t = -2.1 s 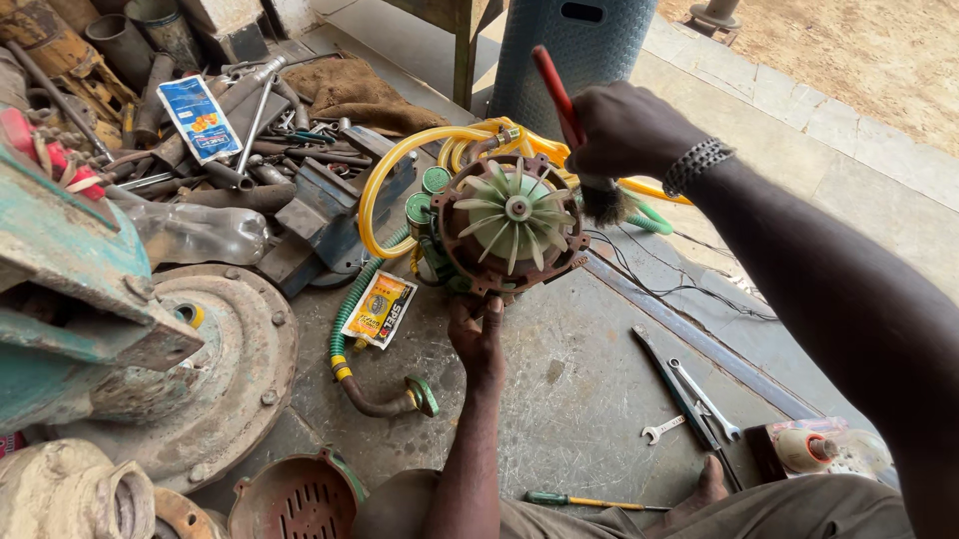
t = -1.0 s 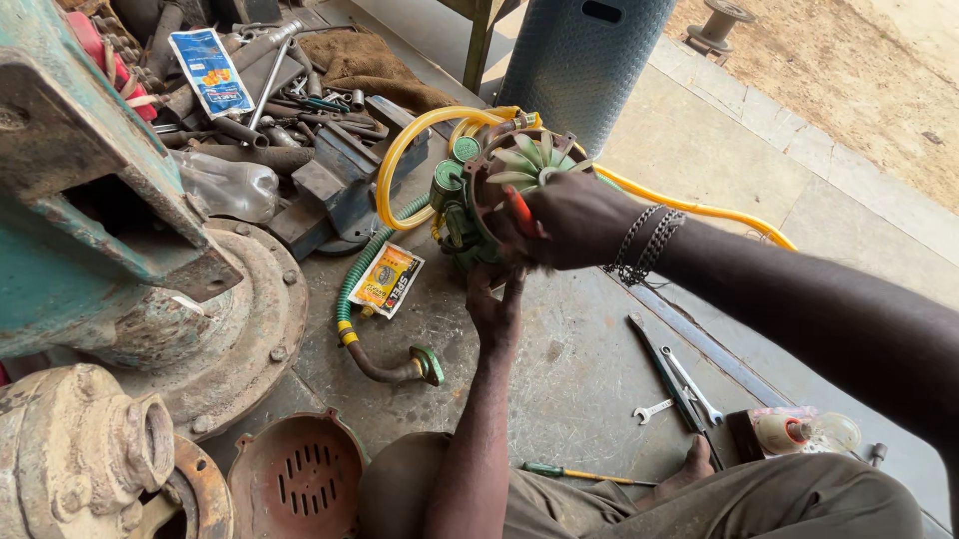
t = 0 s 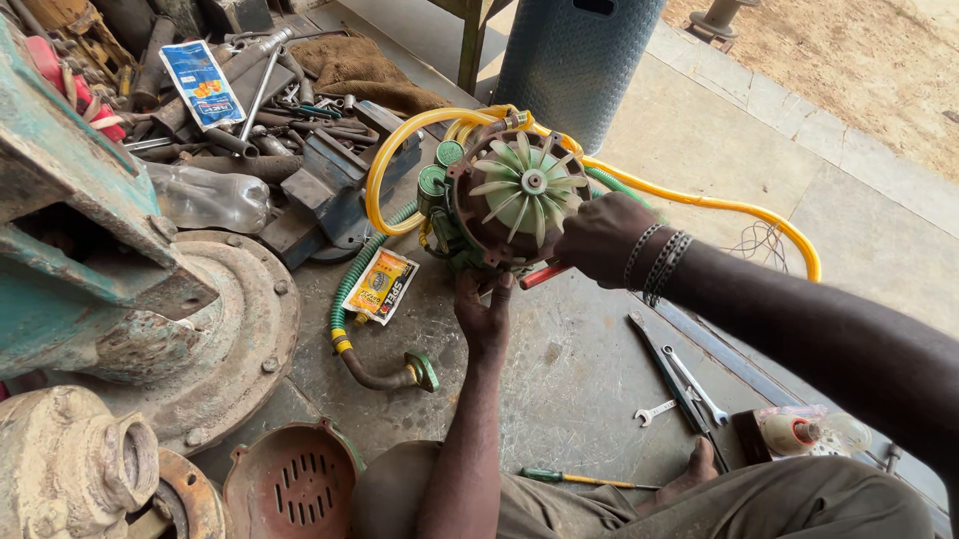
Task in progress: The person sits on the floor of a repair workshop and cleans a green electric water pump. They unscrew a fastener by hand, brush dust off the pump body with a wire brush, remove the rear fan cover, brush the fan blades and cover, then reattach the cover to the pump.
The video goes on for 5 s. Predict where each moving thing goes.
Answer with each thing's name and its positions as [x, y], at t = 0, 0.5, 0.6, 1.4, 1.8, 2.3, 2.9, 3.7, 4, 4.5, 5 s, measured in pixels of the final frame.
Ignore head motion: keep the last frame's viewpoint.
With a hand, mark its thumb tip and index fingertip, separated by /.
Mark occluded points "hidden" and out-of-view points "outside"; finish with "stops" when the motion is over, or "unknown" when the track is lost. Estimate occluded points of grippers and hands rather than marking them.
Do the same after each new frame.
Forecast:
red-handled brush: [557, 268] [654, 246] [620, 274] [651, 101] [654, 120] [611, 170] [684, 314] [683, 367] [681, 376] [688, 365] [692, 341]
green slotted fan cover: [297, 485] [297, 485] [297, 485] [297, 485] [297, 485] [297, 485] [297, 485] [289, 480] [285, 492] [270, 465] [353, 379]
left hand: [506, 272]/[496, 265] [497, 287]/[486, 279] [492, 289]/[483, 284] [488, 289]/[476, 270] [488, 286]/[476, 274] [486, 287]/[477, 278] [504, 278]/[489, 272] [290, 512]/[281, 483] [313, 530]/[315, 515] [264, 470]/[241, 474] [283, 390]/[296, 399]
right hand: [569, 261]/[572, 253] [611, 236]/[634, 235] [598, 261]/[620, 266] [620, 96]/[627, 104] [618, 141]/[638, 136] [579, 182]/[602, 174] [664, 328]/[686, 320] [664, 378]/[680, 368] [669, 389]/[679, 373] [672, 381]/[685, 368] [677, 348]/[681, 344]

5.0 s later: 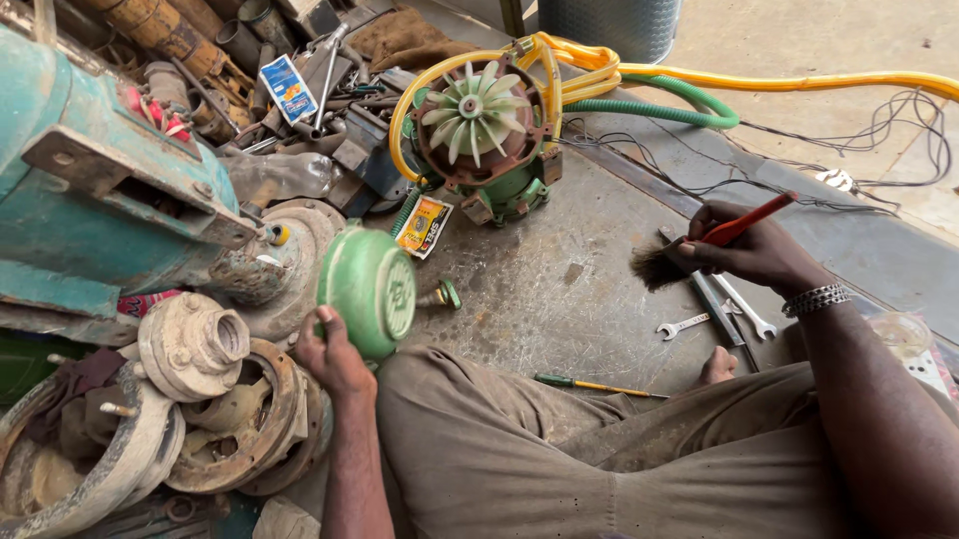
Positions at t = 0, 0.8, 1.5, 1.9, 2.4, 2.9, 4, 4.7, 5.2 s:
red-handled brush: [707, 243] [751, 220] [747, 229] [632, 260] [632, 250] [645, 247] [596, 210] [604, 251] [597, 222]
green slotted fan cover: [369, 293] [578, 247] [584, 254] [588, 253] [590, 257] [559, 271] [566, 257] [563, 257] [566, 265]
left hand: [321, 302]/[338, 310] [603, 282]/[579, 283] [588, 316]/[577, 282] [581, 287]/[580, 274] [575, 285]/[542, 281] [542, 260]/[524, 257] [558, 240]/[545, 230] [552, 233]/[542, 224] [532, 236]/[531, 228]
right hand: [686, 252]/[697, 247] [725, 216]/[737, 214] [724, 226]/[732, 223] [636, 270]/[632, 255] [632, 264]/[631, 246] [637, 255]/[640, 243] [579, 227]/[594, 234] [597, 249]/[600, 241] [574, 230]/[579, 228]

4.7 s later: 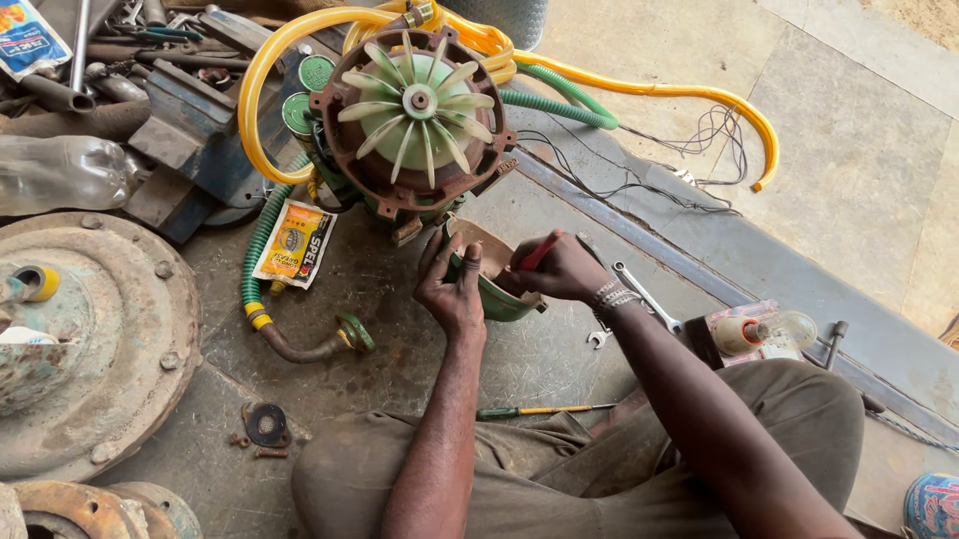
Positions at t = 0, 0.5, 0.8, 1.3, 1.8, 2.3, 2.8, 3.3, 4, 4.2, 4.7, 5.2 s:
red-handled brush: [527, 262] [522, 232] [522, 215] [514, 237] [512, 240] [525, 239] [500, 258] [512, 260] [527, 241] [540, 218] [505, 256] [518, 262]
left hand: [477, 247]/[459, 235] [447, 249]/[439, 238] [440, 254]/[436, 244] [438, 255]/[433, 247] [434, 256]/[435, 248] [445, 254]/[440, 247] [456, 270]/[449, 257] [453, 280]/[448, 265] [461, 272]/[458, 258] [457, 268]/[452, 257] [440, 270]/[436, 261] [439, 269]/[437, 261]
right hand: [520, 260]/[522, 251] [498, 241]/[503, 239] [499, 225]/[505, 221] [512, 246]/[510, 236] [507, 247]/[507, 244] [513, 246]/[525, 242] [487, 270]/[491, 263] [503, 280]/[508, 270] [510, 254]/[521, 246] [518, 231]/[528, 230] [503, 264]/[509, 257] [515, 248]/[526, 246]

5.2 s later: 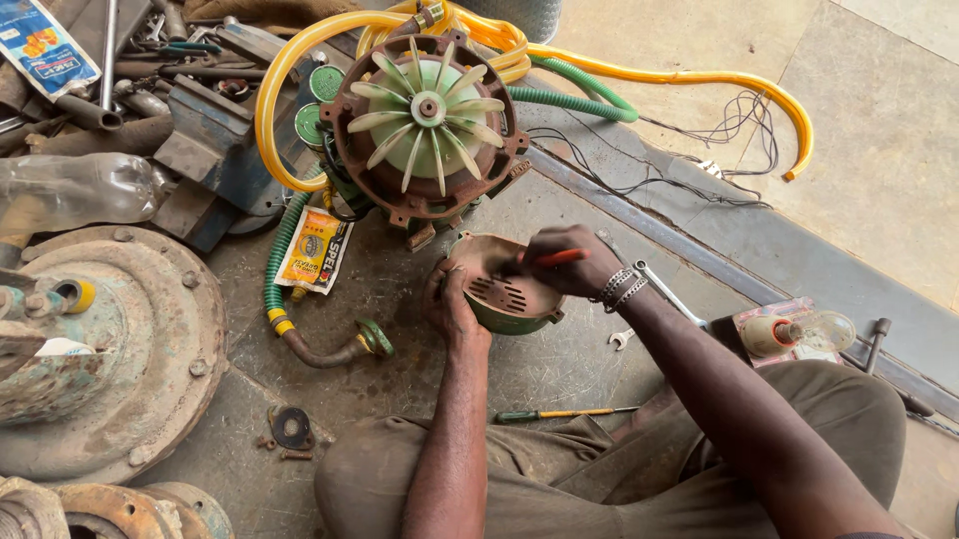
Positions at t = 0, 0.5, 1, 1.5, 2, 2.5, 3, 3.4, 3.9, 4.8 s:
red-handled brush: [536, 262] [511, 239] [546, 271] [545, 236] [550, 249] [582, 204] [651, 219] [626, 241] [572, 260] [554, 264]
green slotted fan cover: [503, 284] [502, 290] [504, 280] [513, 284] [530, 288] [537, 286] [525, 268] [509, 264] [489, 267] [489, 270]
left hand: [457, 270]/[454, 263] [445, 276]/[447, 263] [443, 271]/[445, 250] [467, 267]/[469, 272] [483, 258]/[492, 272] [489, 253]/[493, 282] [457, 247]/[481, 265] [441, 249]/[464, 264] [427, 260]/[442, 259] [432, 266]/[442, 262]
right hand: [533, 248]/[544, 245] [500, 249]/[508, 246] [542, 281]/[539, 259] [529, 230]/[538, 236] [528, 247]/[539, 244] [570, 206]/[578, 204] [647, 213]/[644, 214] [618, 235]/[617, 237] [571, 237]/[569, 240] [541, 261]/[549, 263]

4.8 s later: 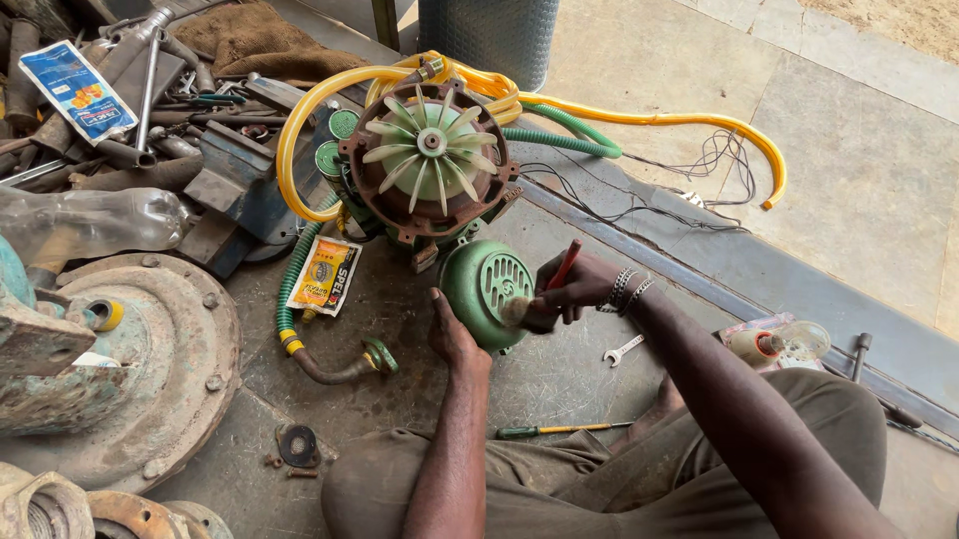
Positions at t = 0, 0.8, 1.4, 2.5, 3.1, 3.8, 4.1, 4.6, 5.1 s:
red-handled brush: [548, 286] [600, 270] [561, 232] [613, 225] [637, 238] [597, 285] [604, 247] [564, 286] [572, 249]
green slotted fan cover: [489, 295] [490, 295] [494, 293] [541, 303] [544, 303] [524, 309] [506, 302] [529, 300] [530, 302]
left hand: [434, 291]/[443, 289] [433, 293]/[443, 291] [442, 293]/[455, 289] [496, 284]/[505, 320] [503, 277]/[502, 315] [503, 320]/[464, 301] [471, 298]/[453, 273] [498, 283]/[487, 265] [526, 289]/[514, 272]
right hand: [536, 283]/[544, 286] [576, 284]/[581, 282] [559, 242]/[556, 234] [590, 232]/[599, 230] [613, 232]/[618, 226] [584, 289]/[586, 285] [589, 243]/[588, 245] [560, 288]/[570, 289] [556, 273]/[563, 266]

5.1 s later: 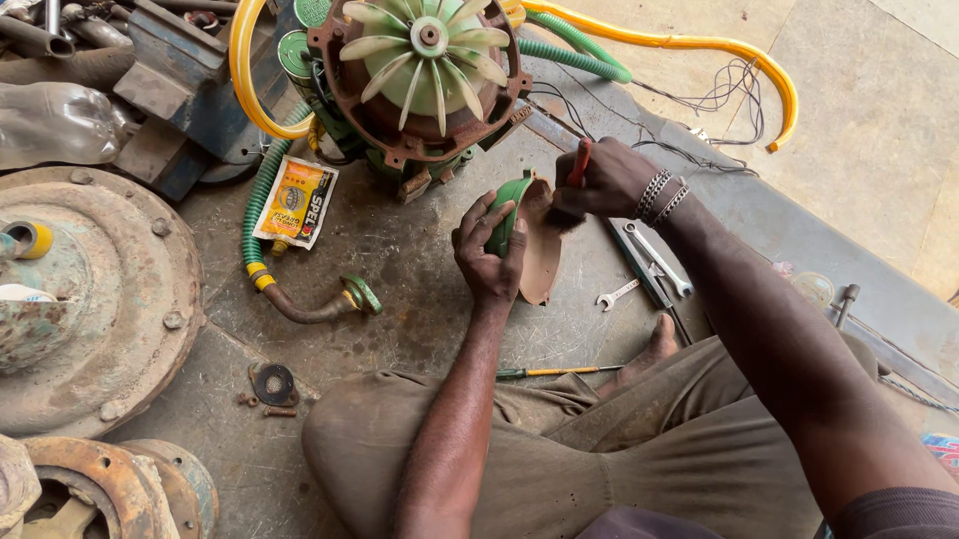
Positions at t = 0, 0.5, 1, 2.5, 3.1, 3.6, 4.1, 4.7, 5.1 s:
red-handled brush: [572, 183] [556, 239] [542, 201] [625, 242] [605, 277] stops
green slotted fan cover: [524, 240] [515, 234] [515, 234] [508, 248] [493, 259] [555, 221] [563, 149] [423, 28] [417, 50]
left hand: [521, 226]/[508, 206] [495, 213]/[484, 198] [476, 212]/[465, 192] [443, 222]/[463, 210] [412, 233]/[433, 233] [473, 280]/[430, 206] [512, 241]/[399, 144] [368, 74]/[307, 28] [371, 99]/[305, 59]
right hand: [553, 209]/[560, 202] [546, 238]/[547, 231] [534, 213]/[533, 199] [601, 239]/[640, 233] [513, 282]/[531, 267] [659, 156]/[602, 118] [632, 145]/outside outside outside

